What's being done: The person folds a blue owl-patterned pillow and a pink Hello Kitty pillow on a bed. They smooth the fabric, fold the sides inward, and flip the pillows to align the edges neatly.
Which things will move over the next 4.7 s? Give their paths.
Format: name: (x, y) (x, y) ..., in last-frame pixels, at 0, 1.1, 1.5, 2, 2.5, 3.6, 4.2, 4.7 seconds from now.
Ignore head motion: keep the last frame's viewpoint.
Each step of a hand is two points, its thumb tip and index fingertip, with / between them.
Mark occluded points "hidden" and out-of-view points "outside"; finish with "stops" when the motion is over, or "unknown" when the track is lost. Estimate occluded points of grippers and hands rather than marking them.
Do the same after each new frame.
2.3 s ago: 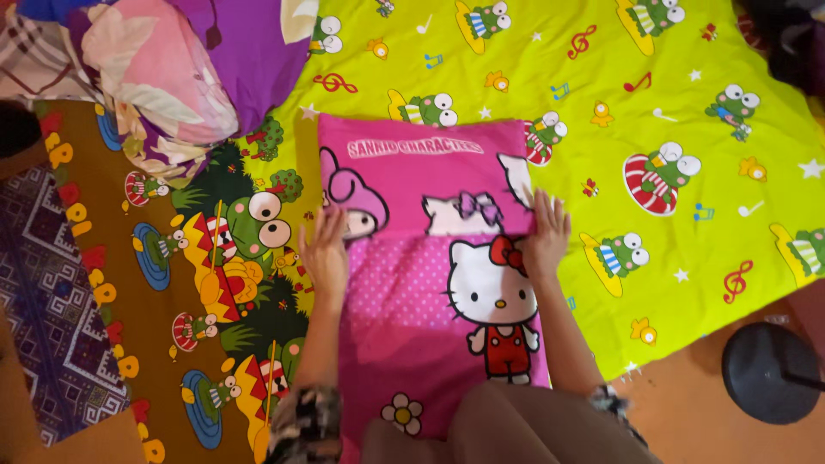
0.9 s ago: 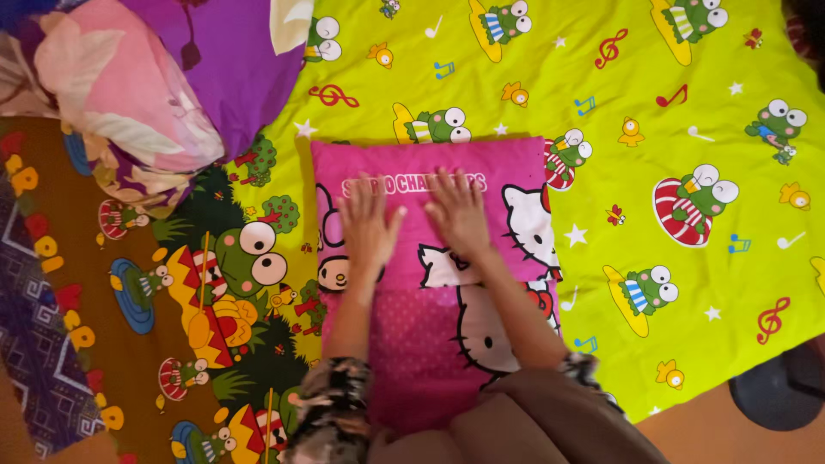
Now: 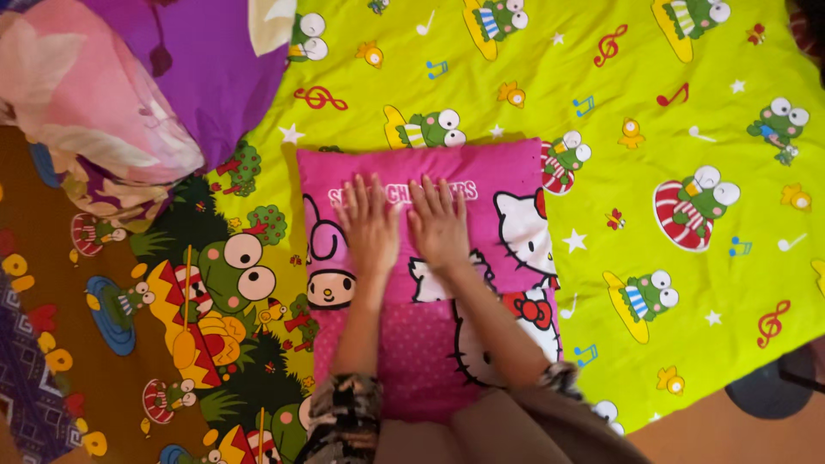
left hand: (400, 201)/(375, 170) (373, 201)/(350, 174) (382, 232)/(353, 200) (391, 326)/(361, 294) (405, 364)/(377, 333) (383, 410)/(360, 380) (388, 382)/(358, 355) (387, 337)/(357, 307)
right hand: (411, 213)/(412, 183) (499, 189)/(519, 162) (466, 223)/(486, 190) (475, 307)/(487, 271) (473, 356)/(484, 322) (406, 430)/(410, 396) (419, 395)/(432, 355) (429, 327)/(432, 300)

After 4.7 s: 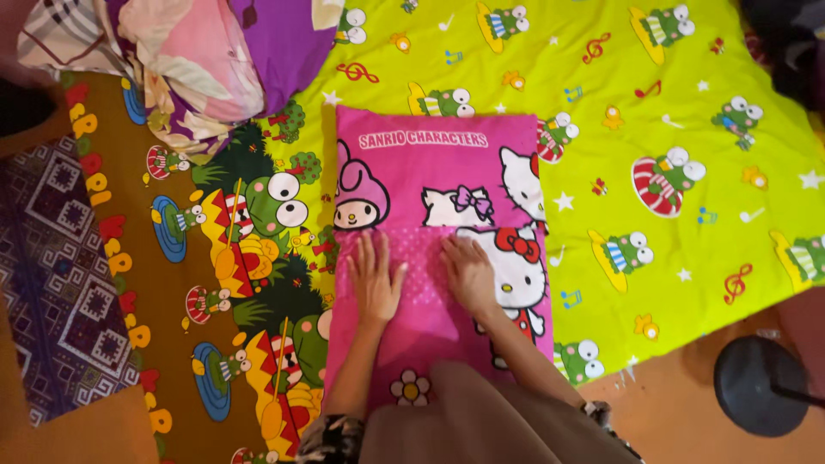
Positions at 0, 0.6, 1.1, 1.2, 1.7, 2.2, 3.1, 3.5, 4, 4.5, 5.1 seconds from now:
pink Hello Kitty pillow: (441, 264) (441, 264) (441, 264) (441, 264) (441, 264) (441, 264) (429, 249) (436, 258) (447, 250) stops
left hand: (403, 261)/(379, 230) (372, 206)/(341, 182) (380, 187)/(352, 161) (381, 175)/(353, 148) (389, 158)/(365, 129) (398, 190)/(375, 160) (357, 299)/(334, 280) (370, 323)/(345, 303) (450, 309)/(430, 274) (471, 296)/(455, 262) (491, 236)/(469, 205)
right hand: (440, 255)/(443, 236) (386, 177)/(391, 142) (388, 142)/(387, 123) (434, 127)/(436, 112) (479, 131)/(482, 120) (510, 197)/(526, 175) (526, 302)/(543, 290) (574, 292)/(598, 277) (488, 319)/(510, 291) (513, 299)/(536, 271) (528, 245)/(528, 228)

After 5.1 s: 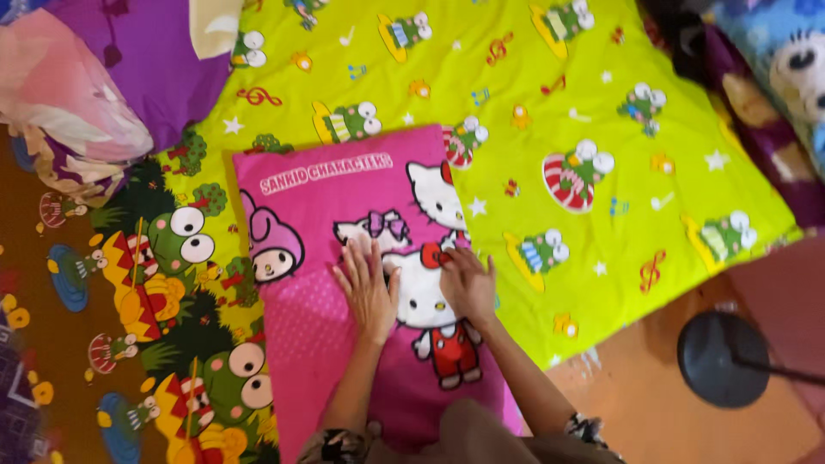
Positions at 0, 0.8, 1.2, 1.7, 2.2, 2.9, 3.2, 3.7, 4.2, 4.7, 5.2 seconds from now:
pink Hello Kitty pillow: (371, 286) (371, 286) (371, 286) (371, 286) (371, 286) (371, 286) (371, 286) (370, 281) (419, 280) (371, 293) (367, 284)
left hand: (399, 266)/(373, 236) (382, 193)/(354, 169) (357, 188)/(332, 164) (306, 212)/(278, 192) (323, 268)/(292, 247) (330, 349)/(301, 324) (344, 366)/(314, 336) (334, 367)/(304, 341) (376, 352)/(364, 324) (266, 308)/(257, 286) (340, 319)/(311, 296)
right hand: (448, 267)/(450, 249) (405, 195)/(417, 163) (389, 184)/(393, 157) (351, 194)/(351, 166) (355, 254)/(356, 222) (344, 387)/(341, 352) (388, 366)/(398, 333) (471, 334)/(500, 316) (457, 360)/(466, 332) (341, 449)/(321, 425) (405, 327)/(415, 294)

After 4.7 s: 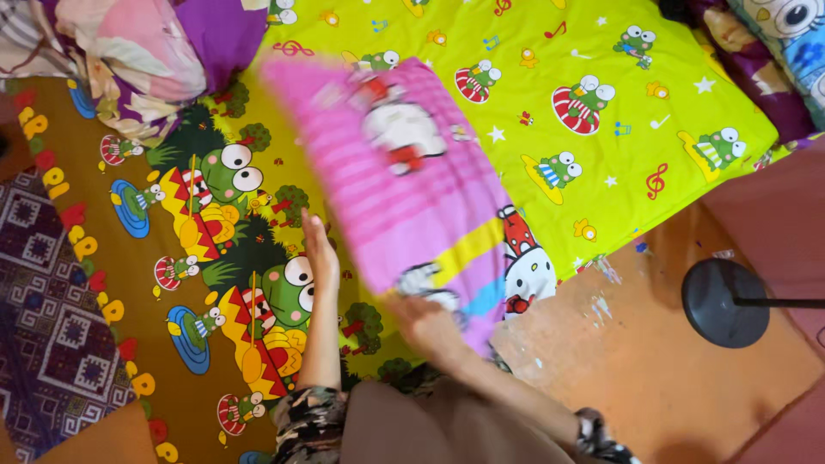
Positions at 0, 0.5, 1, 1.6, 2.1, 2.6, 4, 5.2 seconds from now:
pink Hello Kitty pillow: (410, 200) (394, 210) stops
left hand: (315, 219)/(301, 208) (380, 233)/(353, 212) (367, 205)/(333, 189) (336, 149)/(302, 130) (306, 142)/(278, 132) (325, 133)/(297, 119) (354, 244)/(319, 227) (365, 244)/(336, 223)
right hand: (400, 321)/(382, 295) (441, 232)/(449, 199) (421, 190)/(425, 157) (388, 120)/(389, 87) (389, 93)/(399, 71) (390, 107)/(392, 90) (489, 206)/(494, 194) (397, 242)/(399, 209)

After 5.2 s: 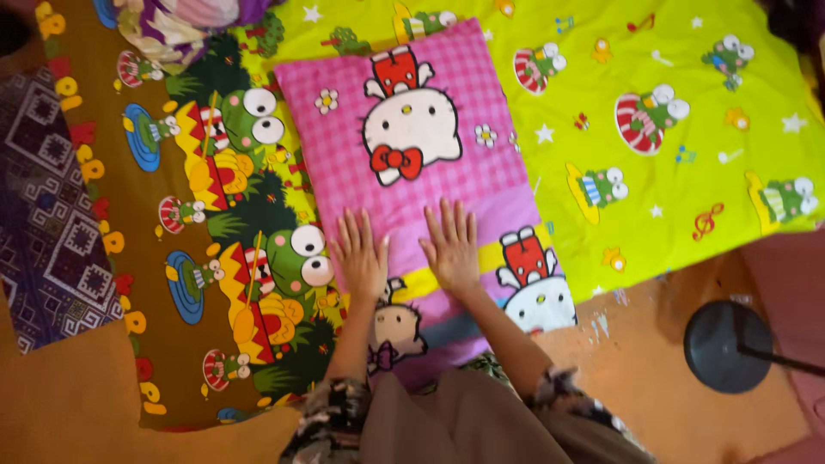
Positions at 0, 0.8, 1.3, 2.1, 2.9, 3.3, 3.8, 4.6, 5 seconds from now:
left hand: (387, 236)/(361, 209) (361, 150)/(329, 125) (347, 110)/(317, 87) (348, 110)/(322, 89) (364, 166)/(337, 142) (360, 176)/(336, 151) (402, 238)/(377, 208) (399, 281)/(375, 249) (375, 283)/(345, 258)
right hand: (420, 242)/(429, 208) (397, 139)/(403, 106) (380, 86)/(379, 62) (452, 83)/(459, 56) (467, 147)/(483, 125) (438, 200)/(440, 175) (436, 243)/(446, 210) (432, 283)/(447, 252) (391, 300)/(395, 264)

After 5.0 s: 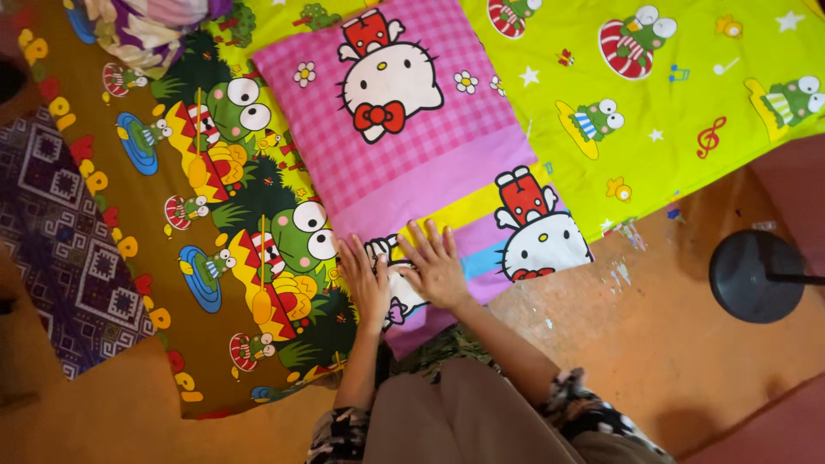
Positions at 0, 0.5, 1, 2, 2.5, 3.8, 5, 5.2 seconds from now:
pink Hello Kitty pillow: (412, 165) (412, 165) (430, 173) (423, 170) (417, 174) (424, 177) (435, 161) (441, 166)
left hand: (383, 255)/(351, 235) (399, 222)/(368, 200) (376, 221)/(350, 208) (295, 141)/(290, 144) (266, 105)/(257, 103) (325, 217)/(308, 206) (387, 254)/(362, 240) (406, 241)/(372, 218)
right hand: (401, 269)/(400, 233) (443, 215)/(446, 178) (522, 154)/(522, 132) (523, 49)/(519, 45) (490, 20)/(483, 23) (533, 125)/(531, 112) (561, 189)/(567, 174) (555, 190)/(563, 154)

